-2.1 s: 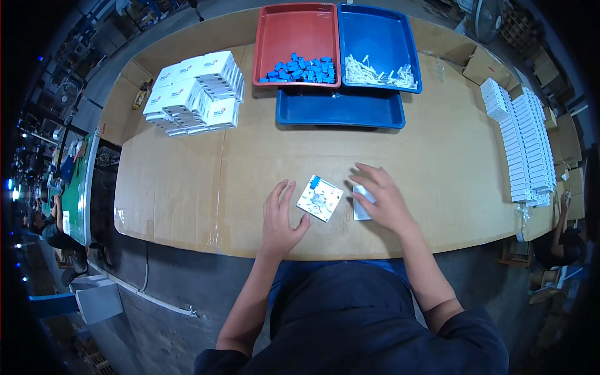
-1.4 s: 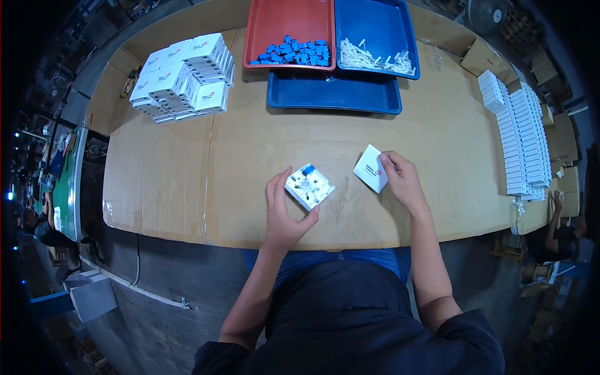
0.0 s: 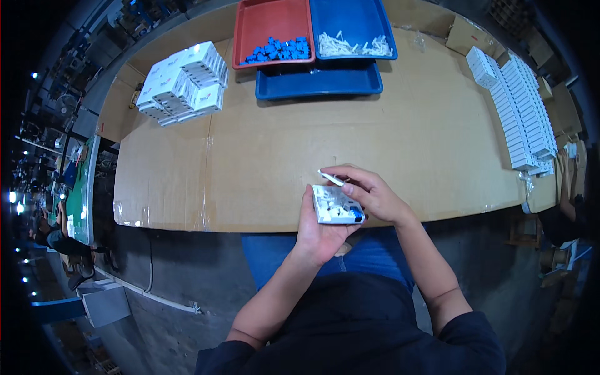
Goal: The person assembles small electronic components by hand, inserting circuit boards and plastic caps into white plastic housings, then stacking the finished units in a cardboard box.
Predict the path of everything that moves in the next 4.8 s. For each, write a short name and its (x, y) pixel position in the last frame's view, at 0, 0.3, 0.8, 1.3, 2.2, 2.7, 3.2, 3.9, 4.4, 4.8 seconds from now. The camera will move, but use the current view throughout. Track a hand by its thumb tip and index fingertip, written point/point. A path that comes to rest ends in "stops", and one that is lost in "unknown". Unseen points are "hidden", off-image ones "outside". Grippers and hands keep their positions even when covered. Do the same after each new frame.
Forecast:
white plastic housing base with blue connector: (337, 205) (332, 207) (334, 210) (335, 212) (331, 216) (325, 232) (327, 239) (335, 204) (336, 213) (340, 190)
white plastic cover with logo: (337, 182) (333, 190) (328, 195) (334, 196) (329, 200) (341, 230) (341, 234) (339, 223) (341, 229) (332, 209)
left hand: (311, 187)/(342, 181) (307, 187)/(340, 180) (308, 188)/(342, 185) (312, 189)/(343, 187) (308, 189)/(339, 187) (306, 195)/(345, 191) (306, 203)/(346, 192) (340, 217)/(335, 184) (345, 229)/(344, 202) (314, 206)/(301, 176)
right hand: (343, 187)/(327, 171) (335, 196)/(322, 180) (330, 200)/(318, 191) (327, 195)/(321, 198) (328, 209)/(319, 196) (338, 263)/(324, 213) (341, 269)/(324, 219) (358, 208)/(350, 184) (357, 217)/(352, 196) (346, 223)/(346, 195)

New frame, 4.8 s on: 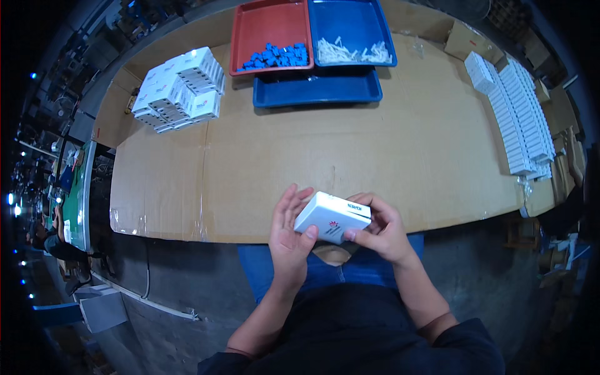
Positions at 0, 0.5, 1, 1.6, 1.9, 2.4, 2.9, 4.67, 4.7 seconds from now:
white plastic housing base with blue connector: (339, 203) (339, 225) (343, 235) (340, 237) (339, 236) (338, 235) (340, 233) (342, 227) (341, 226)
white plastic cover with logo: (331, 223) (341, 235) (345, 245) (342, 247) (341, 246) (340, 245) (342, 242) (342, 237) (341, 236)
left hand: (313, 220)/(299, 189) (332, 241)/(321, 212) (338, 253)/(332, 229) (334, 255)/(328, 231) (334, 254)/(327, 230) (335, 251)/(329, 228) (336, 250)/(330, 227) (332, 244)/(325, 220) (330, 244)/(322, 221)
right hand: (345, 236)/(345, 208) (350, 239)/(348, 215) (352, 252)/(350, 226) (348, 253)/(347, 230) (347, 251)/(347, 230) (347, 248)/(347, 228) (349, 246)/(349, 226) (348, 241)/(348, 219) (348, 242)/(347, 219)

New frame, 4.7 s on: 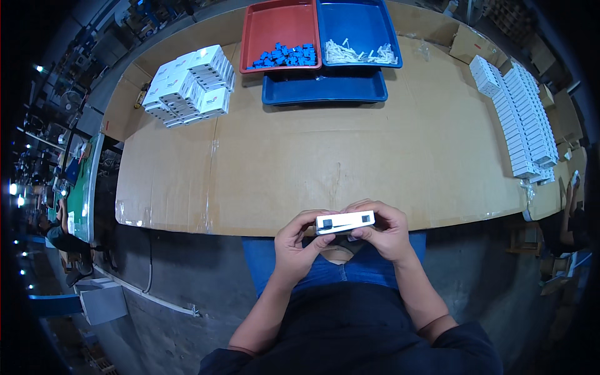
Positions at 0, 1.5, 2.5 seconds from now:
white plastic housing base with blue connector: (345, 219) (328, 211) (335, 229)
white plastic cover with logo: (345, 229) (331, 232) hidden

